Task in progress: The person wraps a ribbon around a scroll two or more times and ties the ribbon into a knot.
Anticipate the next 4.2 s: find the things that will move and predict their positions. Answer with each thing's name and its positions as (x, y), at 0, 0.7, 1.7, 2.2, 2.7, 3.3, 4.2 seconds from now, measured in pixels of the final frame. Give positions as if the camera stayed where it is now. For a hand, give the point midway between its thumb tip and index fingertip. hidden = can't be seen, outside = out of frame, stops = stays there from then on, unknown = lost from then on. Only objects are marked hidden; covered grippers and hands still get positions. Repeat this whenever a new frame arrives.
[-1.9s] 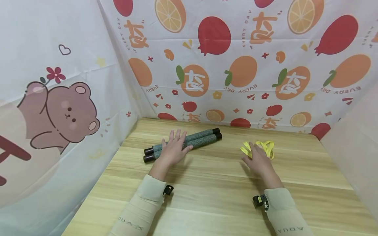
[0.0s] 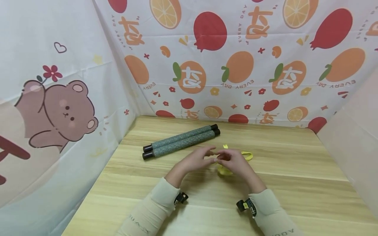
yellow ribbon: (230, 161) (227, 164) (223, 161) (223, 162) (219, 164) (223, 162) (231, 163)
left hand: (208, 153) (209, 161) (195, 145) (177, 138) (168, 142) (161, 154) (155, 152)
right hand: (205, 158) (202, 161) (197, 159) (197, 163) (203, 170) (233, 171) (272, 172)

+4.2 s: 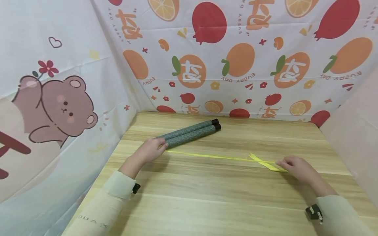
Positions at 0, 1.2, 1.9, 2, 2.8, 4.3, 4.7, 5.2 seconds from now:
yellow ribbon: (232, 159) (232, 163) (228, 164) (228, 164) (225, 165) stops
left hand: (155, 148) (151, 155) (149, 157) (149, 157) (145, 156) (168, 134) (173, 135) (174, 136)
right hand: (274, 167) (297, 173) (293, 174) (293, 174) (294, 170) (272, 160) stops

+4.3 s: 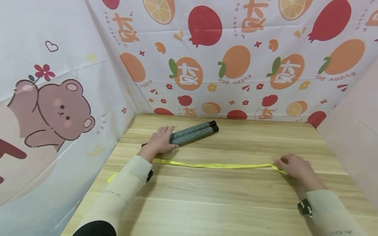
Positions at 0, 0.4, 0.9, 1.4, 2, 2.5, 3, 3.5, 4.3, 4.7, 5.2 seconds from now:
green rolled scroll with dark ends: (181, 137) (181, 137) (181, 136) (181, 137) (179, 134) (179, 140) (190, 146) (204, 155) (208, 156) (207, 158) (208, 163)
left hand: (166, 136) (171, 137) (171, 138) (171, 137) (169, 137) (169, 139) (180, 145) (195, 153) (189, 135) (188, 127) (196, 125)

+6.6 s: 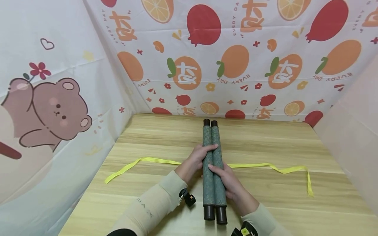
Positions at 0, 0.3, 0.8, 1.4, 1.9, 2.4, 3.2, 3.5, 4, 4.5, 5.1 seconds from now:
left hand: (208, 146) (207, 146) (203, 150) (202, 150) (202, 151) (201, 150) (201, 149) (200, 147) (191, 151) (187, 166) (180, 164)
right hand: (201, 163) (207, 159) (210, 161) (208, 163) (208, 165) (208, 165) (208, 164) (208, 163) (217, 158) (224, 167) (229, 166)

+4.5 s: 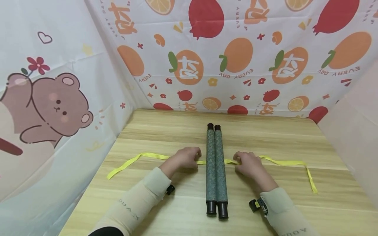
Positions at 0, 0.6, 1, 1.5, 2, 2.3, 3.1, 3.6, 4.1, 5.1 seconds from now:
yellow ribbon: (226, 162) (225, 160) (225, 160) (224, 159) (227, 159) (227, 158) (228, 155) (222, 153) (217, 149) (217, 151)
left hand: (189, 162) (182, 160) (177, 151) (186, 142) (187, 141) (191, 141) (205, 133) (217, 151) (211, 141) (211, 140)
right hand: (226, 164) (231, 163) (231, 156) (233, 146) (225, 144) (221, 141) (217, 136) (209, 134) (210, 138) (207, 146)

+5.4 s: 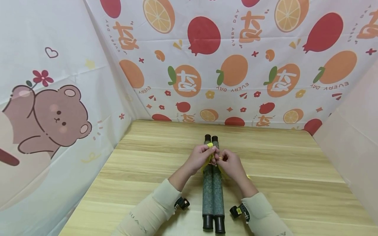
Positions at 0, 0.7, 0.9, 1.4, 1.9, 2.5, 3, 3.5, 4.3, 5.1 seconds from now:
yellow ribbon: (212, 159) (216, 162) (216, 161) (218, 158) (217, 156) (213, 158) (213, 164) stops
left hand: (208, 151) (210, 155) (209, 153) (206, 149) (193, 141) (157, 135) (142, 143) (135, 148) (134, 149) (116, 141)
right hand: (209, 161) (206, 159) (206, 156) (211, 151) (221, 154) (236, 149) (257, 151) (256, 157) (252, 161) (265, 165)

